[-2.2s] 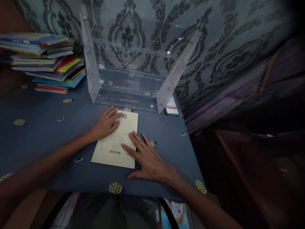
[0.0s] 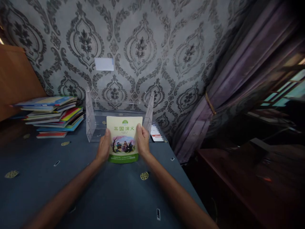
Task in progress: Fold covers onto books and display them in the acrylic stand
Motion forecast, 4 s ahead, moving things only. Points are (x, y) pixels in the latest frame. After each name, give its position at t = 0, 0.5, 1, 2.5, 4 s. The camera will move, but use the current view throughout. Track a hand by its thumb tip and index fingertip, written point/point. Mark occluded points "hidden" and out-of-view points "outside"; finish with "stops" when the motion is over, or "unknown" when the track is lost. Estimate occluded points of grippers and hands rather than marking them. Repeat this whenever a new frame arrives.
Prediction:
cream and green illustrated book: (124, 139) (124, 141) (126, 136) (142, 72) (140, 82)
left hand: (110, 128)/(118, 132) (109, 128)/(117, 130) (112, 120)/(118, 123) (129, 53)/(132, 63) (134, 88)/(135, 81)
right hand: (138, 124)/(133, 129) (138, 123)/(132, 128) (138, 117)/(136, 125) (158, 56)/(156, 69) (151, 91)/(148, 89)

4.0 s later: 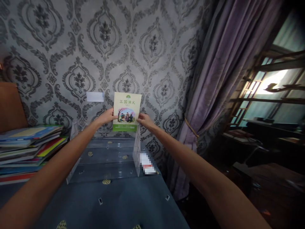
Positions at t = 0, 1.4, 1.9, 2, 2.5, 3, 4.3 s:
left hand: (120, 119)/(122, 112) (117, 115)/(118, 108) (117, 115)/(116, 110) (117, 115)/(116, 110) (117, 115)/(117, 109) (118, 114)/(118, 108) (117, 110)/(115, 107)

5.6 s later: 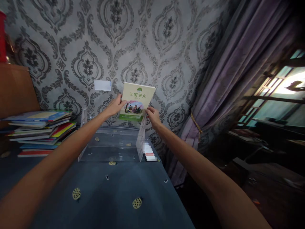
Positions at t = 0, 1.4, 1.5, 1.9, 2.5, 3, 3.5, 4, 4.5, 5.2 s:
blue book with yellow text panel: (37, 116) (38, 117) (36, 118) (32, 128) (12, 170) (34, 204) (97, 204) (99, 203) (100, 201) (100, 201)
left hand: (126, 101)/(124, 99) (46, 123)/(51, 119) (41, 126)/(47, 120) (22, 147)/(36, 135) outside/(20, 183) (48, 228)/(64, 211) outside/(129, 213) (87, 184)/(90, 173) stops
right hand: (145, 110)/(143, 109) (114, 183)/(110, 185) (114, 184)/(109, 186) (114, 184)/(110, 186) (113, 185)/(109, 187) (113, 187)/(108, 188) (116, 186)/(111, 185) (115, 187)/(111, 182) (110, 182)/(105, 178) (111, 187)/(110, 173)

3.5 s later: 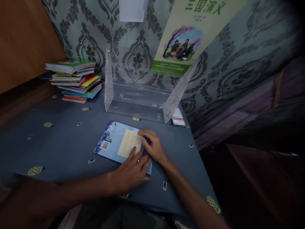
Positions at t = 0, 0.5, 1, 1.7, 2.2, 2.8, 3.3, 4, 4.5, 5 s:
left hand: (150, 176)/(151, 158) (116, 130)/(117, 123) (116, 129)/(117, 123) (116, 130)/(118, 124) (123, 161)/(128, 145) (125, 156)/(128, 145) (105, 125)/(110, 120) (104, 122)/(107, 118) (105, 125)/(110, 119) (108, 126)/(111, 122)
right hand: (141, 137)/(137, 135) (140, 138)/(136, 134) (135, 133)/(131, 129) (136, 137)/(135, 126) (141, 133)/(137, 127) (142, 134)/(138, 129) (138, 136)/(133, 132) (105, 141)/(100, 138) (110, 131)/(107, 129) (117, 133)/(113, 128)

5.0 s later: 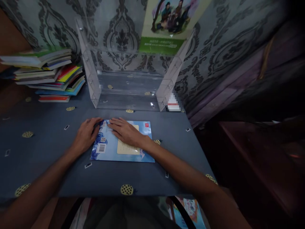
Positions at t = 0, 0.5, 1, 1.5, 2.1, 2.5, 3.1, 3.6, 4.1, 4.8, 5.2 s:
blue book with yellow text panel: (124, 139) (123, 139) (124, 141) (125, 140) (125, 139) (124, 140) (124, 140) (123, 145) (108, 135) (108, 138) (111, 140)
left hand: (100, 126)/(103, 120) (99, 125)/(102, 120) (137, 164)/(149, 164) (148, 135)/(150, 130) (146, 131)/(152, 126) (136, 130)/(139, 124) (131, 163)/(137, 145) (116, 163)/(126, 151) (131, 143)/(125, 136) (136, 145)/(136, 136) (137, 145)/(137, 138)
right hand: (111, 131)/(106, 127) (144, 130)/(137, 126) (150, 128)/(142, 124) (155, 121)/(147, 117) (154, 124)/(148, 118) (150, 127)/(146, 122) (150, 128)/(145, 124) (151, 139)/(149, 142) (89, 198)/(83, 190) (147, 132)/(140, 130) (145, 140)/(137, 138)

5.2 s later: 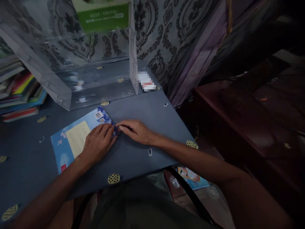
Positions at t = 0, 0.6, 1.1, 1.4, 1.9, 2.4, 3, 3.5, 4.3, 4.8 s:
right hand: (119, 128)/(113, 128) (121, 132)/(120, 134) (119, 132)/(120, 133) (120, 132)/(119, 133) (120, 133)/(121, 134) (118, 132)/(118, 132) (119, 132)/(119, 133) (118, 132)/(119, 133) (120, 132)/(117, 133) (118, 132)/(114, 133)

